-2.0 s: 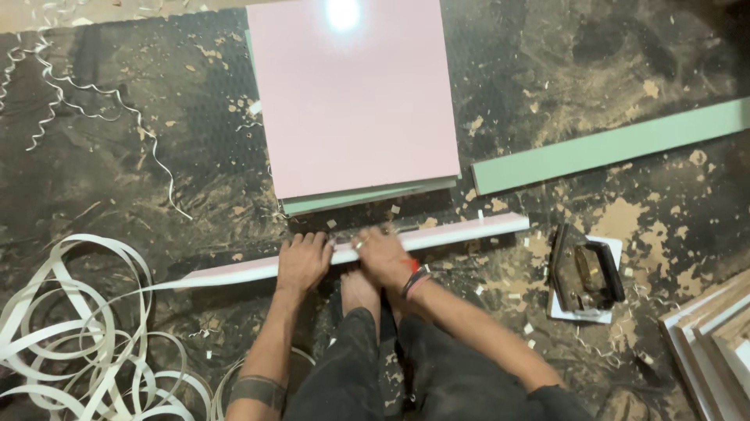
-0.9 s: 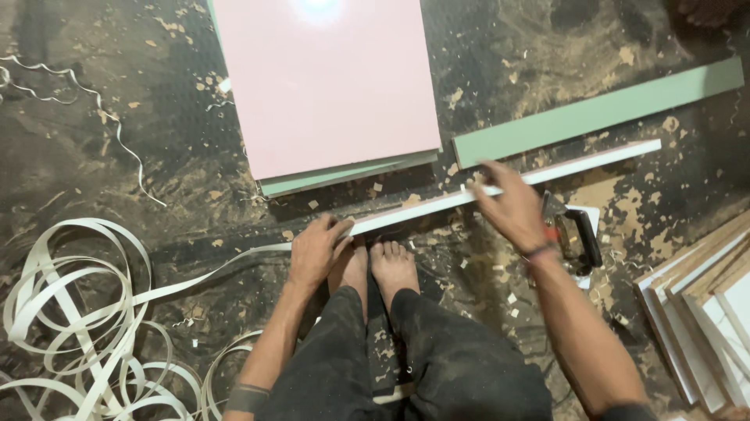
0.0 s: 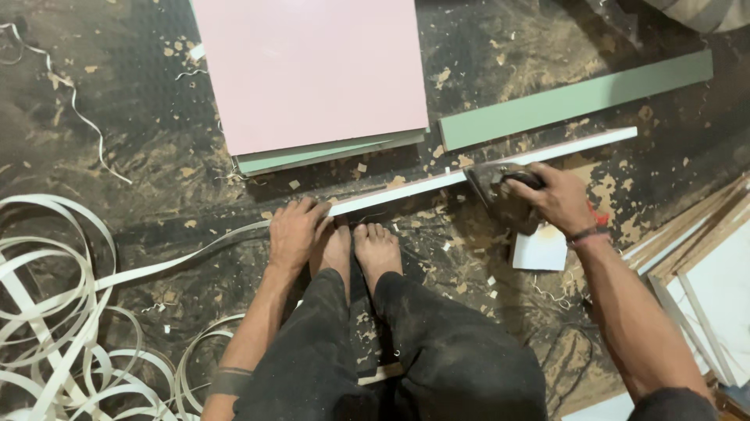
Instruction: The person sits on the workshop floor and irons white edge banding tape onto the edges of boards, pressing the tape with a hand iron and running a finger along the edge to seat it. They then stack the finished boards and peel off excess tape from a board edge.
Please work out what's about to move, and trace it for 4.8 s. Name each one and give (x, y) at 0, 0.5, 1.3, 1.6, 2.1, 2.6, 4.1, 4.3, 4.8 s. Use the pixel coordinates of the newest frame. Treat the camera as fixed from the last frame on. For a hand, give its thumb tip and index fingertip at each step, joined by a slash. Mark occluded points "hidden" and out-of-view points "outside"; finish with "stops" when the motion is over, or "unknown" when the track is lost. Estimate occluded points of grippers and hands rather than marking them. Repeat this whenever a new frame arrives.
dark metal hand iron: (506, 195) (449, 176) (463, 172) (486, 169) (369, 197) (330, 208) (332, 214) stops
white edge banding tape: (176, 263) (178, 264) (170, 267) (176, 265) (175, 266) (174, 266) (188, 269) (189, 274) (184, 274)
left hand: (332, 220)/(329, 206) (332, 222)/(328, 209) (326, 219)/(323, 208) (327, 219)/(323, 207) (323, 223)/(321, 206) (318, 212)/(314, 210) (316, 206)/(312, 197) (319, 213)/(319, 204) (320, 216)/(319, 209)
right hand: (512, 185)/(522, 176) (444, 196)/(469, 185) (464, 194)/(478, 172) (486, 185)/(508, 171) (360, 220)/(389, 202) (324, 214)/(346, 192) (324, 210)/(349, 198) stops

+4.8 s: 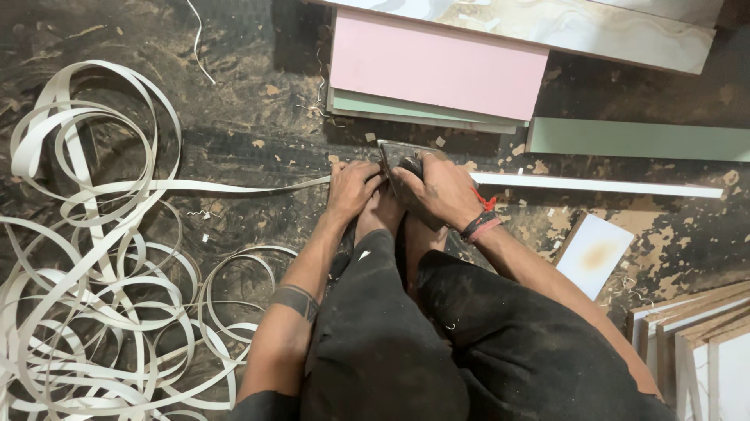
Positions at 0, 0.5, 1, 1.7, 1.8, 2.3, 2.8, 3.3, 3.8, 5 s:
long narrow pink board: (548, 181) (553, 182) (556, 182) (556, 181) (554, 181) (558, 183) (554, 181) (545, 183) (528, 183) (520, 187)
dark metal hand iron: (410, 173) (414, 172) (532, 182) (598, 261) stops
white edge banding tape: (240, 189) (241, 185) (242, 184) (244, 183) (241, 183) (232, 187) (239, 202) (239, 206) (232, 215) (236, 215)
left hand: (385, 176)/(385, 168) (386, 175)/(383, 167) (388, 176)/(390, 161) (391, 176)/(394, 159) (388, 176)/(391, 161) (377, 184)/(379, 173) (383, 194)/(392, 156) (394, 185)/(401, 145) (403, 146)/(387, 154) (406, 149)/(392, 147)
right hand: (397, 171)/(421, 167) (403, 172)/(429, 169) (530, 170)/(545, 176) (621, 230)/(631, 241) (626, 205)/(633, 212) (409, 157)/(429, 165) (477, 193)/(501, 159) (468, 194)/(493, 165) (421, 173)/(439, 160) (505, 198)/(519, 158)

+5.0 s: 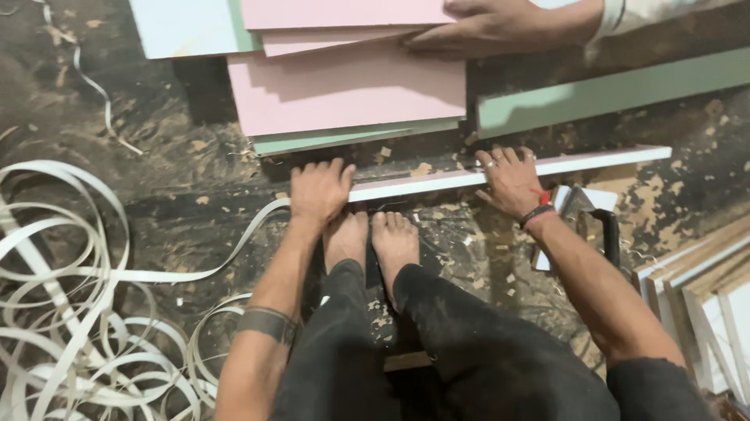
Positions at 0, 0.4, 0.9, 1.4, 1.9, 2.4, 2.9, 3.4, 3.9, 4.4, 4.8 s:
long narrow pink board: (480, 177) (487, 173) (477, 164) (413, 208) (711, 167) hidden hidden hidden hidden hidden hidden
dark metal hand iron: (588, 225) (588, 225) (588, 225) (588, 225) (588, 225) (588, 225) (578, 234) (576, 229) (567, 247) hidden hidden
left hand: (354, 166)/(341, 165) (384, 190)/(403, 161) (315, 195)/(315, 151) unknown
right hand: (470, 189)/(473, 146) (472, 188)/(474, 149) (478, 162)/(472, 139) (464, 208)/(465, 176) (421, 181)/(421, 142) (489, 170)/(508, 119) (591, 204)/(608, 185) (588, 207)/(605, 197) (580, 211)/(587, 197) unknown

